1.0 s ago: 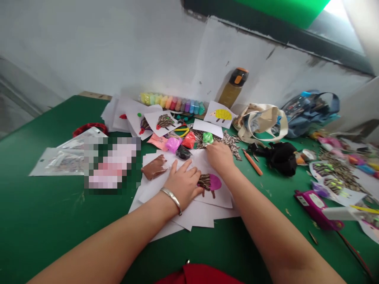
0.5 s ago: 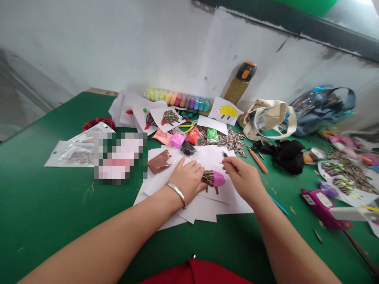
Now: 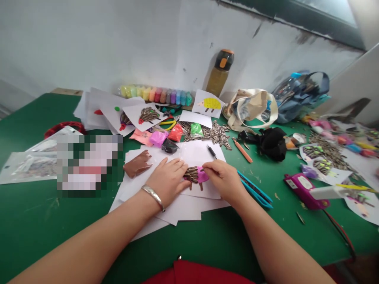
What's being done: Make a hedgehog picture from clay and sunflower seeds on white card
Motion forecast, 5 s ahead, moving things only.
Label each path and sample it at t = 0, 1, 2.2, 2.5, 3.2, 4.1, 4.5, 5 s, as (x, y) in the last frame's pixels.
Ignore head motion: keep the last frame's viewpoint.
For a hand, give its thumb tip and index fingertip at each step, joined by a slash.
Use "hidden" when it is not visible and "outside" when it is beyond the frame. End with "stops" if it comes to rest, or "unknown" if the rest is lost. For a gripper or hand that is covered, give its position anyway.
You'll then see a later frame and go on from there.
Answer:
striped sunflower seed: hidden hidden hidden hidden hidden (210, 167) (202, 167) (199, 167)
left hand: (189, 182)/(188, 169) (189, 181)/(189, 169) (194, 182)/(195, 169) (194, 182)/(194, 169) (193, 181)/(195, 166) (189, 175)/(192, 165) (185, 170)/(188, 166) (189, 176)/(192, 170)
right hand: (206, 168)/(200, 170) (203, 166)/(199, 170) (203, 166)/(201, 170) (203, 166)/(201, 171) (223, 149)/(216, 151) (213, 165)/(208, 164) (207, 169)/(204, 166) (204, 169)/(200, 170)

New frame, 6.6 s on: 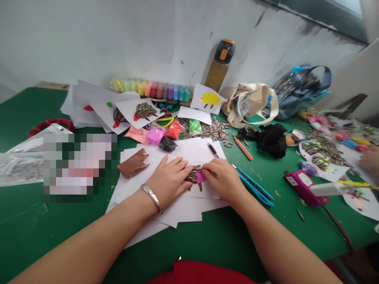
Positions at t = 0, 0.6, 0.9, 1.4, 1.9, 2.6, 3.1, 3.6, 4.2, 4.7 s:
striped sunflower seed: hidden hidden hidden hidden hidden hidden (229, 142) (211, 156) (206, 171) (207, 167)
left hand: (191, 182)/(193, 169) (190, 183)/(193, 169) (190, 182)/(193, 169) (191, 180)/(194, 168) (168, 154)/(172, 149) (166, 150)/(169, 147) unknown
right hand: (203, 169)/(201, 173) (203, 169)/(200, 173) (205, 168)/(201, 171) (223, 154)/(217, 155) (232, 148)/(225, 145) (231, 147)/(225, 149) (234, 144)/(229, 142) (219, 157)/(213, 157) (214, 171)/(206, 171) (212, 166)/(207, 163)

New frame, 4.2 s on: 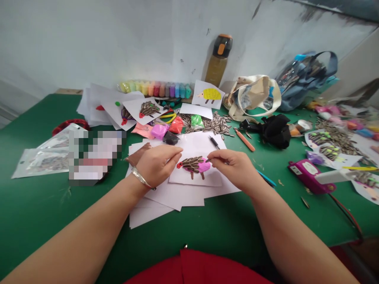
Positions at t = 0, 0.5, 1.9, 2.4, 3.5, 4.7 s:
striped sunflower seed: (207, 161) (207, 157) (202, 161) (199, 160) (197, 161) (201, 161)
left hand: (180, 154)/(184, 152) (145, 128)/(148, 129) (193, 179)/(192, 157) stops
right hand: (214, 160)/(207, 160) (212, 156)/(207, 154) (208, 161)/(202, 161) (205, 161)/(200, 163) (203, 164)/(198, 166) (206, 163)/(205, 168)

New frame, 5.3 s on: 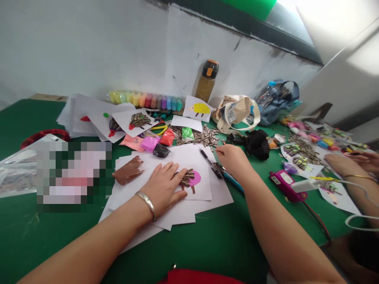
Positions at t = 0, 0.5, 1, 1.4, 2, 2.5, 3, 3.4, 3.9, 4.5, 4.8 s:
right hand: (221, 152)/(217, 159) (215, 150)/(212, 153) (204, 181)/(197, 182) (198, 181)/(192, 182) (199, 181)/(195, 185) (195, 181)/(194, 182) (197, 180)/(197, 188) (206, 172)/(203, 177) (222, 149)/(220, 155) (201, 182)/(195, 182) (199, 183)/(193, 184)

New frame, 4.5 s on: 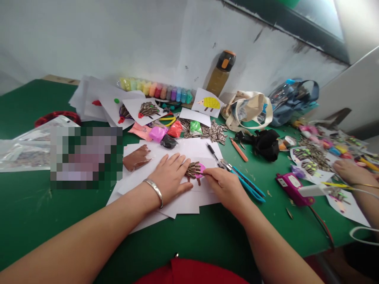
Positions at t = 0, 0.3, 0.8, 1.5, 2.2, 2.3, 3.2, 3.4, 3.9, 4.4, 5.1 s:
left hand: (191, 183)/(189, 161) (191, 183)/(189, 162) (192, 184)/(190, 162) (193, 187)/(189, 162) (108, 169)/(100, 158) (109, 169)/(102, 159) (188, 178)/(188, 161) (187, 179)/(187, 162) (187, 178)/(187, 163) (187, 177)/(189, 163) (186, 179)/(183, 162)
right hand: (206, 176)/(200, 175) (205, 177)/(198, 177) (203, 176)/(197, 179) (201, 179)/(199, 176) (201, 180)/(199, 178) (201, 180)/(199, 178) (202, 177)/(200, 182) (201, 176)/(199, 182) (200, 175)/(199, 181) (203, 173)/(201, 177) (231, 141)/(225, 141)

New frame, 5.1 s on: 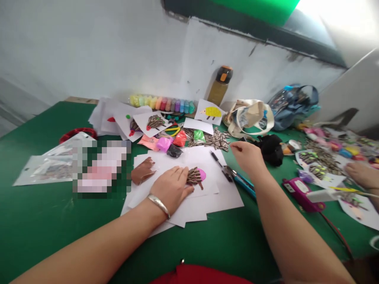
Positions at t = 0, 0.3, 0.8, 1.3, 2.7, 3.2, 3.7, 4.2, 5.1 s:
striped sunflower seed: hidden hidden (223, 152) (202, 168) hidden hidden hidden hidden hidden
striped sunflower seed: hidden hidden hidden hidden hidden hidden (212, 164) (204, 171) (202, 171)
right hand: (235, 148)/(229, 147) (231, 150)/(225, 150) (226, 153)/(222, 155) (207, 166)/(202, 167) (220, 158)/(213, 156) (224, 149)/(220, 150) (219, 164)/(215, 164) (210, 172)/(205, 172) (206, 171)/(201, 173)

